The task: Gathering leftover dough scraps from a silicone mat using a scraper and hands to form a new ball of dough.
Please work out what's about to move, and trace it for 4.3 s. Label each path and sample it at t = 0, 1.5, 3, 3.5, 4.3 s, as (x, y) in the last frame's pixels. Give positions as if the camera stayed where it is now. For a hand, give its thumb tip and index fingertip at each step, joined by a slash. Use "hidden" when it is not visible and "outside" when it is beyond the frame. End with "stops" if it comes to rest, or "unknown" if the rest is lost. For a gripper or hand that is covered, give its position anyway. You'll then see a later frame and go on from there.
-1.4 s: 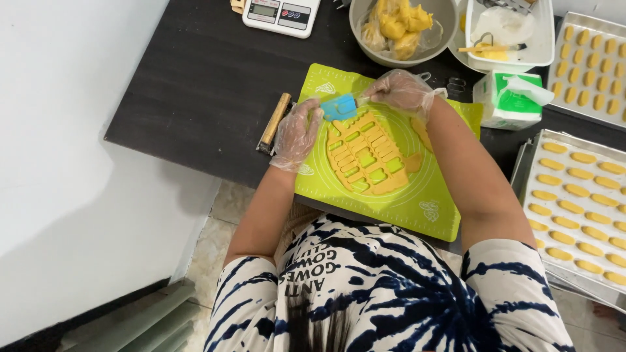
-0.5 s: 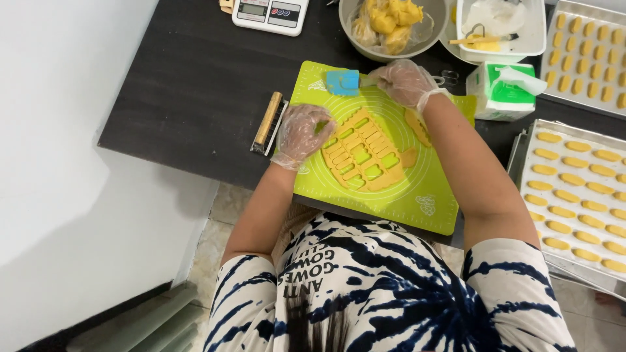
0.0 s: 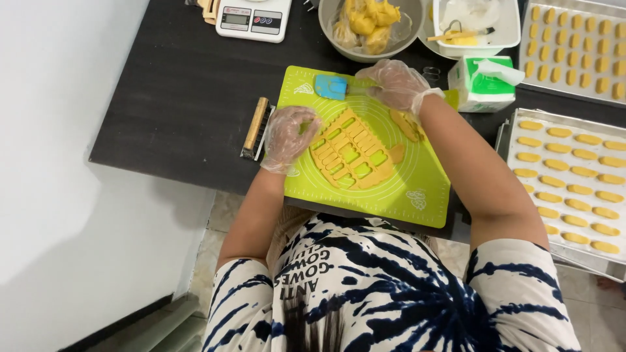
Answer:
left hand: (320, 121)/(315, 119) (328, 132)/(319, 122) (319, 134)/(312, 126) (317, 134)/(310, 126) (304, 131)/(303, 124)
right hand: (369, 90)/(360, 76) outside outside outside (408, 104)/(402, 91)

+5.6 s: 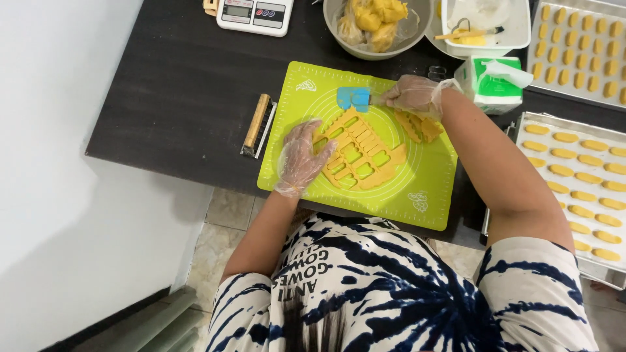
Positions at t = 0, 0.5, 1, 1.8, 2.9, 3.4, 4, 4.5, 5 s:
blue spatula with clear handle: (370, 99) (371, 103) (371, 99) (356, 101) (366, 96) (363, 94) (355, 106) (349, 97) (352, 95)
jagged strip of scrap dough: (337, 120) (339, 121) (348, 115) (348, 116) (320, 119) (288, 110) (279, 110) (277, 111) (274, 111)
left hand: (336, 145)/(320, 122) (341, 144)/(328, 121) (347, 120)/(335, 121) (347, 117)/(341, 116) (319, 123)/(320, 118) (284, 112)/(289, 108) (275, 121)/(277, 111) stops
right hand: (387, 104)/(382, 103) (394, 102)/(385, 101) (392, 96)/(382, 94) (371, 102)/(365, 102) (389, 94)/(379, 92) (383, 96)/(374, 93) (372, 105)/(363, 103) (367, 92)/(358, 92) (376, 96)/(362, 95)

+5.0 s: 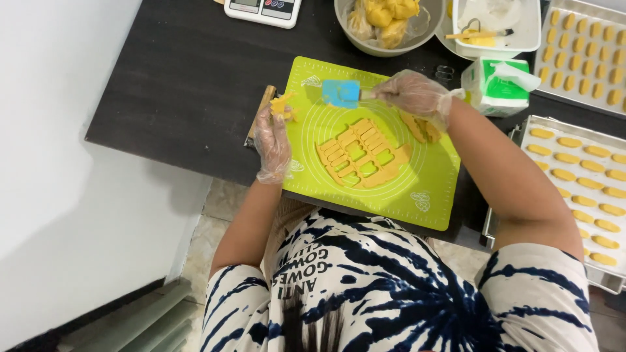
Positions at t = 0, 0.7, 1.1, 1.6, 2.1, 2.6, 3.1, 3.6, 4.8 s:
blue spatula with clear handle: (360, 94) (516, 142) (467, 141) (439, 143) (471, 138) (437, 135) (409, 118) (410, 111) (406, 121)
jagged strip of scrap dough: (282, 107) (431, 114) (409, 113) (410, 109) (416, 115) (406, 97) stops
left hand: (281, 119)/(284, 109) (426, 110)/(424, 107) (401, 119)/(408, 102) (411, 119)/(409, 106) (420, 117)/(415, 107) (359, 102)/(357, 92) (350, 123)/(353, 116) (360, 136)/(362, 126) (351, 125)/(361, 111)
right hand: (384, 96)/(370, 94) (522, 172)/(518, 149) (472, 171)/(474, 146) (451, 172)/(443, 153) (468, 165)/(477, 145) (447, 156)/(445, 142) (427, 135)/(424, 134) (429, 129)/(422, 118) (422, 137)/(417, 126)

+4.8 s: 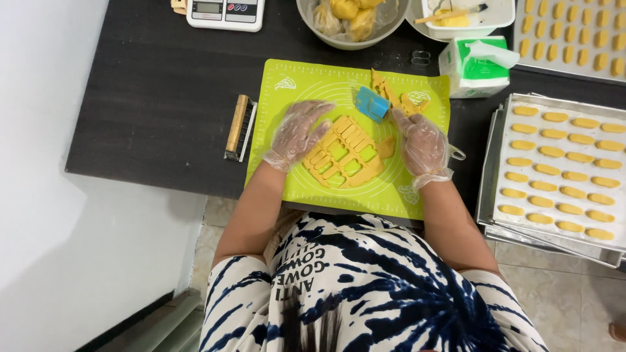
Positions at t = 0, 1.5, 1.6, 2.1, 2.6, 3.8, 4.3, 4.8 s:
left hand: (326, 124)/(336, 108) (328, 124)/(337, 108) (328, 124)/(336, 108) (329, 126)/(336, 110) (329, 124)/(336, 108) (351, 124)/(347, 112) (355, 117)/(351, 112) (357, 117)/(352, 112)
right hand: (404, 126)/(398, 115) (397, 132)/(394, 126) (396, 133)/(392, 126) (401, 131)/(399, 126) (397, 134)/(388, 124) (399, 127)/(391, 120) (408, 126)/(406, 124) (415, 125)/(410, 122)

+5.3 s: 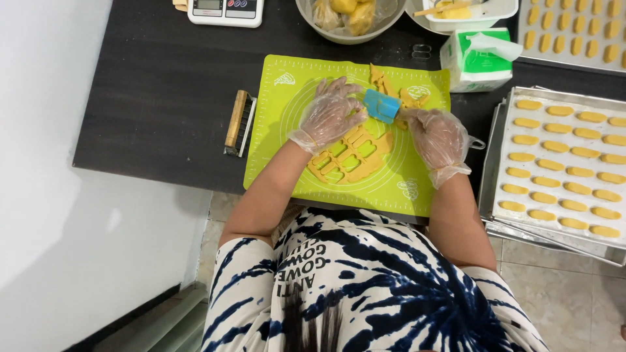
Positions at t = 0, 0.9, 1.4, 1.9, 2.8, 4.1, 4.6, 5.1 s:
blue spatula with clear handle: (396, 112) (398, 127) (459, 91) (454, 104) (419, 131) (403, 156) (403, 161) (403, 168)
left hand: (364, 117)/(360, 113) (357, 107)/(351, 105) (382, 94)/(375, 92) (399, 85)/(394, 75) (321, 114)/(323, 107) (319, 121)/(320, 112) (318, 121)/(320, 112) (377, 169)/(368, 145)
right hand: (414, 118)/(412, 117) (412, 132)/(409, 125) (466, 105)/(456, 98) (467, 120)/(461, 103) (431, 140)/(435, 143) (411, 178)/(411, 166) (413, 175)/(413, 168) (415, 183)/(413, 174)

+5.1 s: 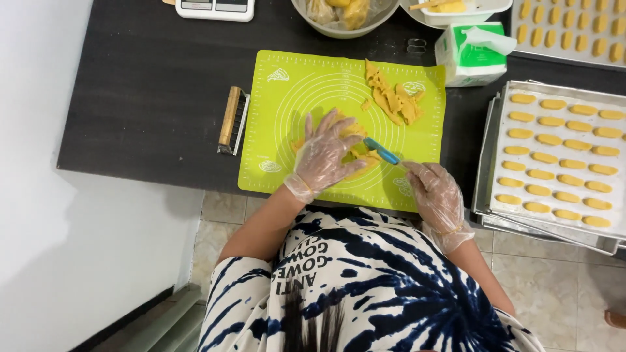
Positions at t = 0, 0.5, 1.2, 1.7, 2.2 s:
blue spatula with clear handle: (396, 161) (405, 164) (397, 137) (392, 141) (398, 136)
left hand: (370, 163)/(361, 139) (367, 163)/(365, 154) (338, 161)/(335, 144) (331, 156)/(324, 133) (332, 157)/(325, 134)
right hand: (408, 176)/(407, 167) (412, 178)/(412, 168) (409, 154)/(405, 143) (397, 154)/(393, 143) (408, 153)/(408, 145)

